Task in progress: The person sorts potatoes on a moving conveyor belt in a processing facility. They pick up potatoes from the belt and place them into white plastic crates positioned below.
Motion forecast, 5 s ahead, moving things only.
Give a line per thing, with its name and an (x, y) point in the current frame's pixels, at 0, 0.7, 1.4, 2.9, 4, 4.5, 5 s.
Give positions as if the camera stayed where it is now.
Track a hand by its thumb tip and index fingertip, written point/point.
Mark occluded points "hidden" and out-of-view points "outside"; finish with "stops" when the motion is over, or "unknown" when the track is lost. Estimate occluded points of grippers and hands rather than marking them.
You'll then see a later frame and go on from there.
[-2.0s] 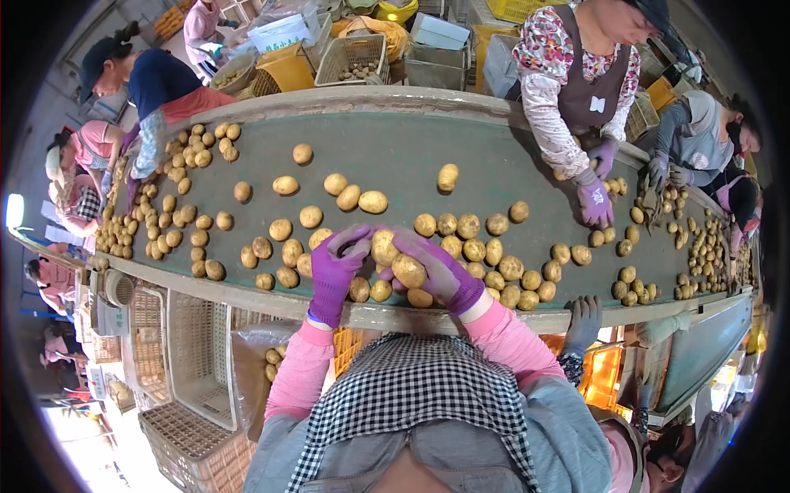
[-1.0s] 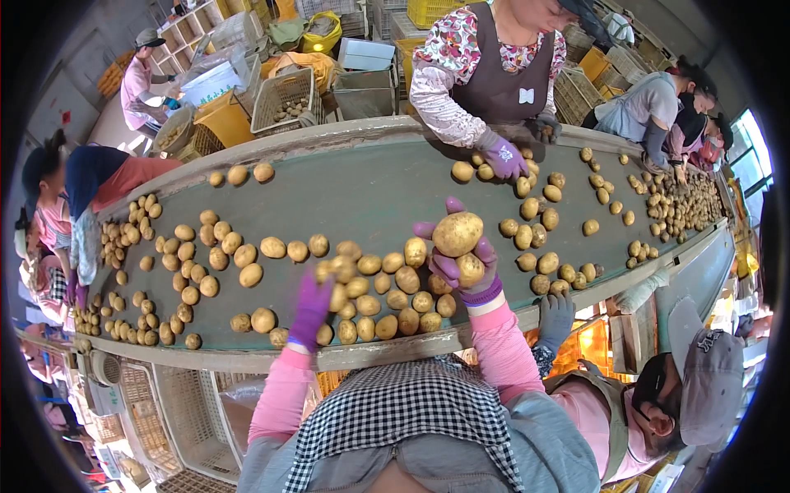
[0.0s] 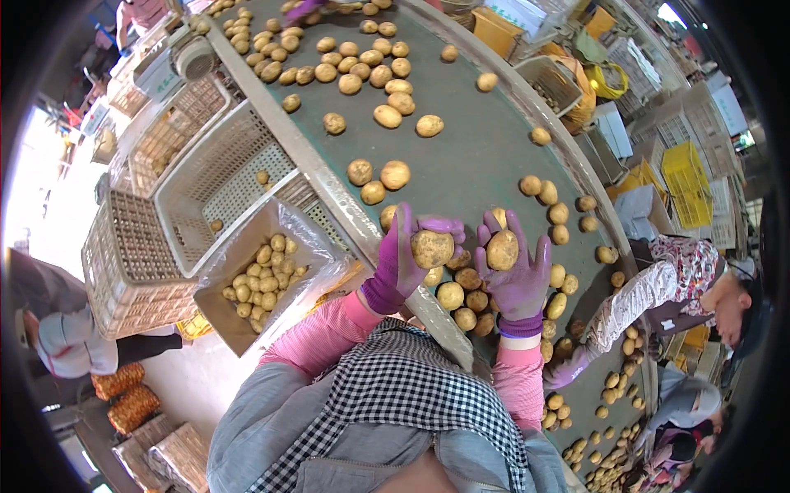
large oval potato: (432, 248) (497, 256) (553, 262) hidden hidden hidden hidden
small tan potato: (502, 250) (516, 268) (529, 286) hidden hidden hidden hidden
left hand: (405, 205)/(452, 223) (470, 255)/(465, 202) (403, 188)/(403, 160) (552, 333)/(575, 331) (540, 365)/(555, 354) (573, 402)/(589, 382) (393, 132)/(379, 111)
right hand: (549, 238)/(507, 213) (467, 264)/(470, 243) (556, 280)/(557, 248) unknown

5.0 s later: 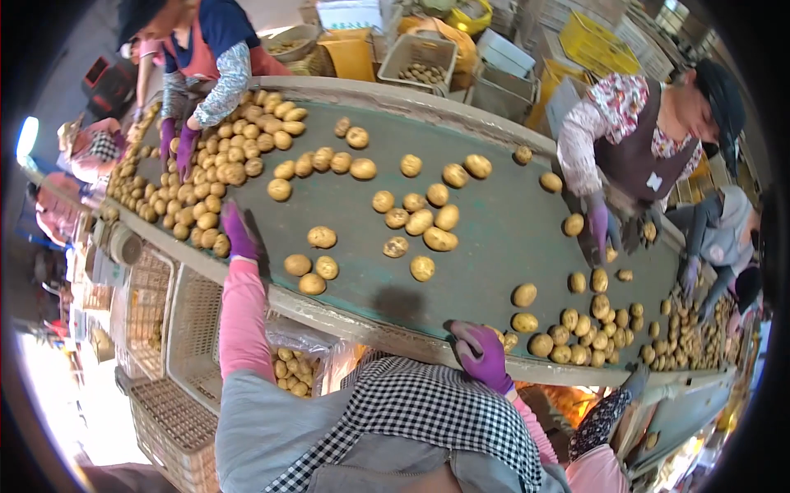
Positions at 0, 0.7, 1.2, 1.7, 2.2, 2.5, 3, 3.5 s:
yellow potato: hidden (359, 194) (537, 251) hidden hidden hidden hidden hidden
golden oval potato: hidden (444, 262) (574, 283) (570, 279) hidden hidden hidden hidden
speckled round potato: hidden hidden hidden hidden hidden (487, 274) (456, 248) (507, 255)
left hand: (245, 204)/(233, 196) (370, 204)/(363, 187) (534, 272)/(545, 250) (550, 294)/(564, 259) (346, 232)/(315, 215) (384, 259)/(372, 240) (521, 326)/(510, 301) (437, 277)/(415, 256)
right hand: (458, 342)/(455, 326) (438, 277)/(443, 239) (578, 295)/(575, 267) (565, 298)/(576, 256) (513, 346)/(511, 321) (564, 302)/(567, 276) (467, 253)/(451, 233) (498, 272)/(505, 235)

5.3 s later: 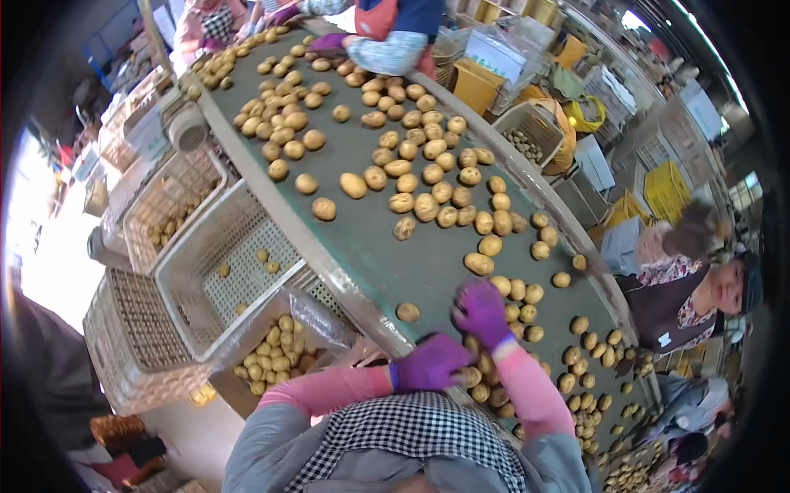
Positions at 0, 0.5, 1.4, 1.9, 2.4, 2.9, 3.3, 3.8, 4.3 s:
long blemished potato: (353, 185) (353, 185) (478, 219) (573, 270) (590, 287) (581, 315) outside hidden hidden
left hand: (465, 372)/(469, 356) (360, 143)/(344, 131) (405, 285)/(401, 253) (460, 319)/(464, 287) (409, 295)/(412, 268) (427, 303)/(423, 281) (433, 299)/(417, 271) (435, 293)/(431, 273) (468, 363)/(465, 343)
right hand: (454, 305)/(462, 302) (575, 351)/(582, 348) (478, 227)/(473, 201) (573, 287)/(568, 245) (593, 292)/(579, 259) (579, 306)/(581, 259) (516, 386)/(591, 328) (180, 207)/(175, 152) (428, 262)/(439, 258)

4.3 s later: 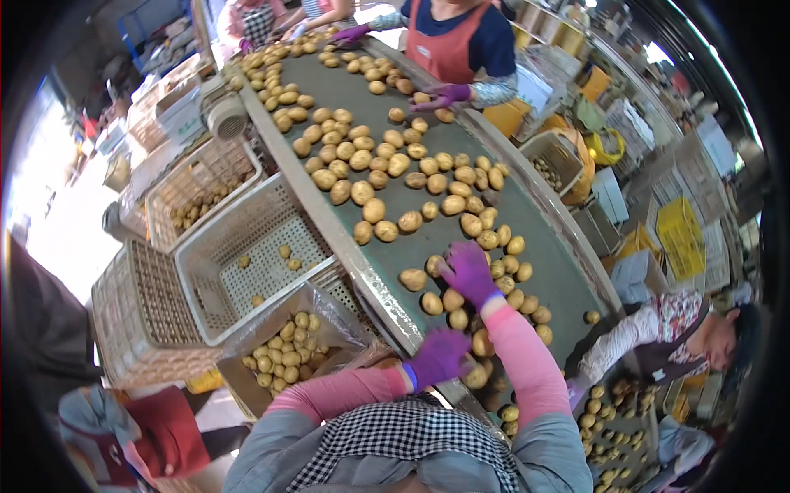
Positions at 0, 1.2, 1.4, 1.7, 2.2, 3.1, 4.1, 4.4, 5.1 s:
yellow potato: hidden hidden hidden hidden hidden hidden (550, 359) (550, 396) hidden
left hand: (475, 367)/(473, 349) (496, 278)/(507, 269) (525, 316)/(536, 299) (416, 133)/(402, 118) (425, 219)/(424, 199) (472, 349)/(477, 327) (511, 362)/(517, 343) (544, 394)/(547, 375) (507, 414)/(508, 401)
right hand: (444, 269)/(455, 266) (498, 358)/(503, 352) (527, 380)/(532, 379) (554, 385)/(557, 379) (500, 355)/(506, 340) (545, 433)/(548, 432) (543, 363)/(551, 349) (535, 412)/(562, 372) (525, 431)/(531, 423)

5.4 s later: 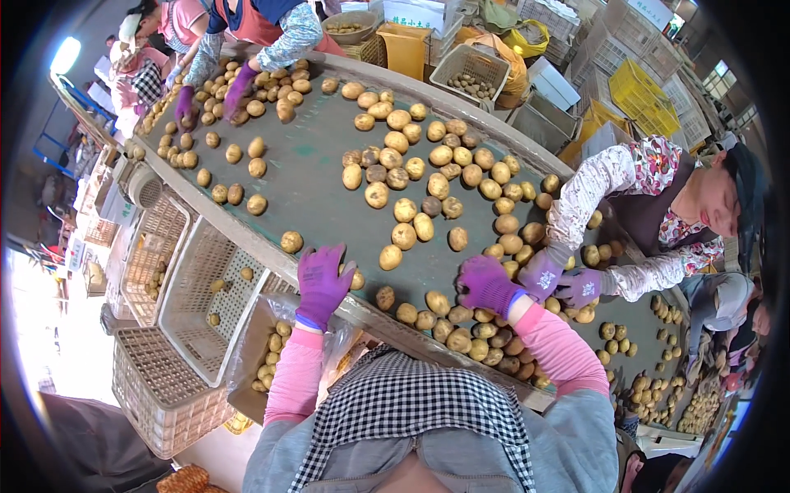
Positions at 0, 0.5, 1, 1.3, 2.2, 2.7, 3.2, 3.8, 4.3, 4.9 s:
tan potato: hidden hidden hidden hidden hidden hidden (456, 168) (476, 211) hidden hidden
left hand: (352, 265)/(341, 246) (438, 311)/(425, 283) (380, 232)/(372, 215) (367, 191)/(355, 173) (394, 273)/(384, 255) (429, 286)/(433, 272) (499, 317)/(508, 296) (404, 287)/(396, 266) (401, 281)/(392, 261) (406, 257)/(393, 248)
right hand: (461, 297)/(465, 290) (554, 310)/(557, 305) (427, 172)/(422, 166) (440, 218)/(439, 209) (449, 187)/(454, 159) (514, 311)/(513, 305) (456, 176)/(456, 163) (461, 221)/(474, 196) (420, 186)/(419, 166) (554, 347)/(551, 342)

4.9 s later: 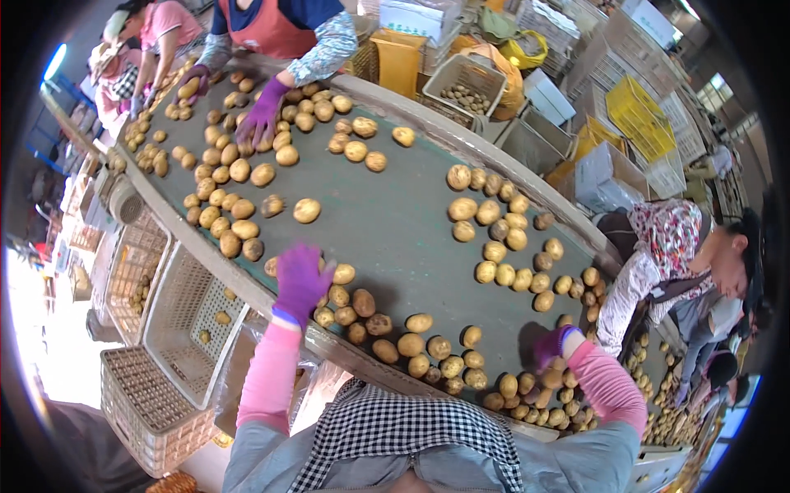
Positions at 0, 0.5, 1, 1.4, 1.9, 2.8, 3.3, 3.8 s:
golden potato: hidden hidden hidden (377, 264) (489, 275) hidden hidden hidden
left hand: (334, 262)/(322, 252) (429, 332)/(433, 298) (321, 296)/(304, 265) (314, 282)/(295, 249) (479, 354)/(484, 331) (315, 291)/(301, 265) (286, 224)/(270, 215) (437, 284)/(436, 251)
right hand: (527, 364)/(524, 358) (434, 161)/(435, 148) (290, 121)/(289, 108) (377, 272)/(361, 266) (521, 259)/(481, 254) (350, 299)/(355, 273) (464, 330)/(467, 325) (475, 296)/(479, 272)

